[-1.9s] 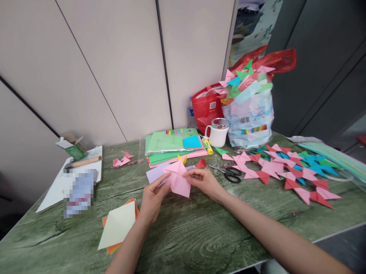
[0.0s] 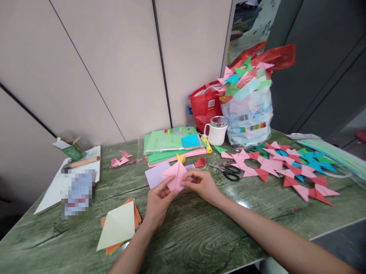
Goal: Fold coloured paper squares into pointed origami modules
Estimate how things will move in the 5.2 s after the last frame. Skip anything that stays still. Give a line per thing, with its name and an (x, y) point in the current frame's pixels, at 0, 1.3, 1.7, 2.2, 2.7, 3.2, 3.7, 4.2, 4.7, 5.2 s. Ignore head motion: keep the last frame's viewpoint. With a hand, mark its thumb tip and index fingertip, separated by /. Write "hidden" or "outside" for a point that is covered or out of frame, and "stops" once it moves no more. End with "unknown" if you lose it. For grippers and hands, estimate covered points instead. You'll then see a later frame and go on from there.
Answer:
pink folded paper square: (176, 177) (176, 176) (176, 175) (177, 175) (175, 176) (174, 176) (175, 178) (177, 186) (179, 188) (180, 180)
left hand: (180, 192)/(175, 176) (181, 192)/(179, 181) (183, 194)/(182, 184) (183, 193)/(180, 183) (179, 191)/(176, 181) (177, 190)/(175, 180) (174, 187)/(173, 179) (170, 184)/(169, 178) (173, 186)/(172, 178) (172, 187)/(173, 179)
right hand: (181, 185)/(184, 182) (181, 185)/(183, 183) (181, 185)/(183, 183) (181, 188)/(181, 180) (185, 182)/(183, 167) (185, 182)/(187, 175) (185, 181)/(183, 179) (185, 184)/(181, 182) (187, 186)/(179, 179) (188, 178)/(186, 179)

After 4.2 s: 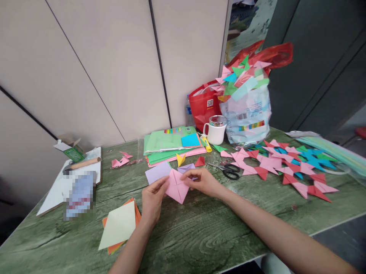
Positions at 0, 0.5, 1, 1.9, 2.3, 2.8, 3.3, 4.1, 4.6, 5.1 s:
pink folded paper square: (177, 186) (179, 188) (179, 179) (175, 176) (174, 173) (176, 176) (179, 177) (182, 192) (181, 188) (180, 189)
left hand: (170, 183)/(169, 178) (173, 185)/(172, 177) (172, 186)/(172, 179) (174, 188)/(176, 181) (175, 189)/(175, 183) (172, 185)/(172, 179) (171, 186)/(172, 179) (175, 184)/(177, 193) (177, 186)/(180, 190) (171, 182)/(176, 182)
right hand: (185, 183)/(181, 181) (187, 185)/(179, 178) (188, 178)/(186, 178) (183, 188)/(181, 181) (182, 188)/(181, 183) (184, 177)/(186, 182) (179, 190)/(177, 177) (183, 178)/(183, 184) (184, 179)/(183, 165) (182, 184)/(180, 179)

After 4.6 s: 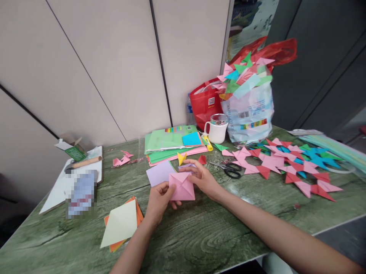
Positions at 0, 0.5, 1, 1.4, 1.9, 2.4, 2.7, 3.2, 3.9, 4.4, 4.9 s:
pink folded paper square: (182, 186) (181, 188) (181, 187) (182, 186) (179, 186) (173, 175) (175, 174) (175, 172) (176, 172) (176, 174) (177, 176)
left hand: (178, 185)/(181, 188) (171, 180)/(177, 181) (177, 185)/(173, 174) (178, 186)/(177, 178) (176, 187)/(178, 184) (173, 189)/(177, 180) (177, 190)/(179, 182) (176, 187)/(175, 184) (176, 186)/(173, 181) stops
right hand: (185, 177)/(184, 164) (182, 183)/(181, 178) (184, 180)/(178, 176) (184, 181)/(179, 174) (184, 184)/(182, 184) (184, 183)/(182, 178) (183, 184)/(181, 183) (182, 187)/(183, 185) (180, 185)/(186, 170) (179, 187)/(181, 177) (179, 188)/(177, 180)

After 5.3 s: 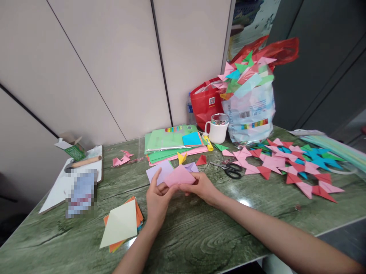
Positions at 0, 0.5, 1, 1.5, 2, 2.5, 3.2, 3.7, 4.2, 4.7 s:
pink folded paper square: (180, 177) (180, 178) (180, 181) (177, 178) (174, 177) (175, 178) (175, 178) (175, 180) (175, 183) (177, 187)
left hand: (178, 185)/(164, 168) (179, 185)/(182, 189) (180, 186)/(181, 194) (179, 184)/(177, 194) (177, 183)/(176, 193) (180, 186)/(180, 180) (178, 185)/(178, 179) (179, 187)/(179, 184) (178, 186)/(179, 184) (175, 183)/(174, 185)
right hand: (179, 188)/(179, 185) (179, 188)/(180, 187) (179, 195)/(180, 191) (179, 194)/(181, 187) (179, 192)/(181, 167) (181, 190)/(176, 177) (181, 188)/(177, 177) (181, 188)/(176, 177) (181, 188)/(175, 182) (179, 187)/(174, 184)

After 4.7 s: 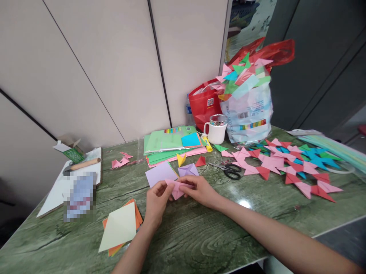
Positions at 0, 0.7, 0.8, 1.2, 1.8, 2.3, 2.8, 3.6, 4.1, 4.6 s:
pink folded paper square: (176, 189) (178, 181) (177, 180) (181, 184) (180, 186) (178, 188) (176, 190) (177, 189) (172, 188) (183, 161)
left hand: (174, 184)/(173, 187) (176, 185)/(167, 178) (177, 187)/(172, 183) (179, 190)/(177, 183) (177, 187)/(176, 185) (177, 187)/(176, 187) (177, 187)/(176, 191) (180, 192)/(182, 184) (175, 186)/(177, 195) (167, 184)/(162, 173)
right hand: (179, 189)/(174, 185) (181, 182)/(180, 182) (181, 185)/(180, 182) (180, 188)/(178, 182) (180, 187)/(179, 185) (178, 195)/(176, 186) (177, 197)/(179, 197) (180, 180)/(183, 187) (177, 189)/(181, 193) (188, 169)/(190, 175)

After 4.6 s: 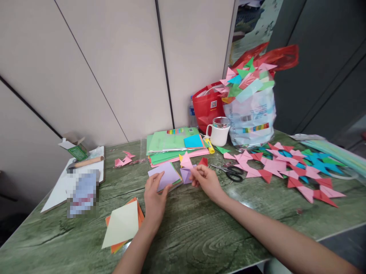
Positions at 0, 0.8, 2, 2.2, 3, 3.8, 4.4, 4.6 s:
pink folded paper square: (186, 161) (195, 157) (194, 162) stops
purple folded paper square: (187, 175) (187, 175) (190, 173) (186, 174) (184, 183) (182, 181) stops
left hand: (169, 183)/(165, 172) (171, 187)/(166, 173) (171, 184)/(170, 175) (165, 179)/(160, 168) (178, 187)/(177, 175) stops
right hand: (191, 169)/(193, 176) (200, 162)/(199, 168) (193, 173)/(191, 168) (190, 176)/(189, 167) (183, 190)/(182, 178) (187, 196)/(181, 176) (188, 191)/(181, 177) (188, 191)/(181, 176)

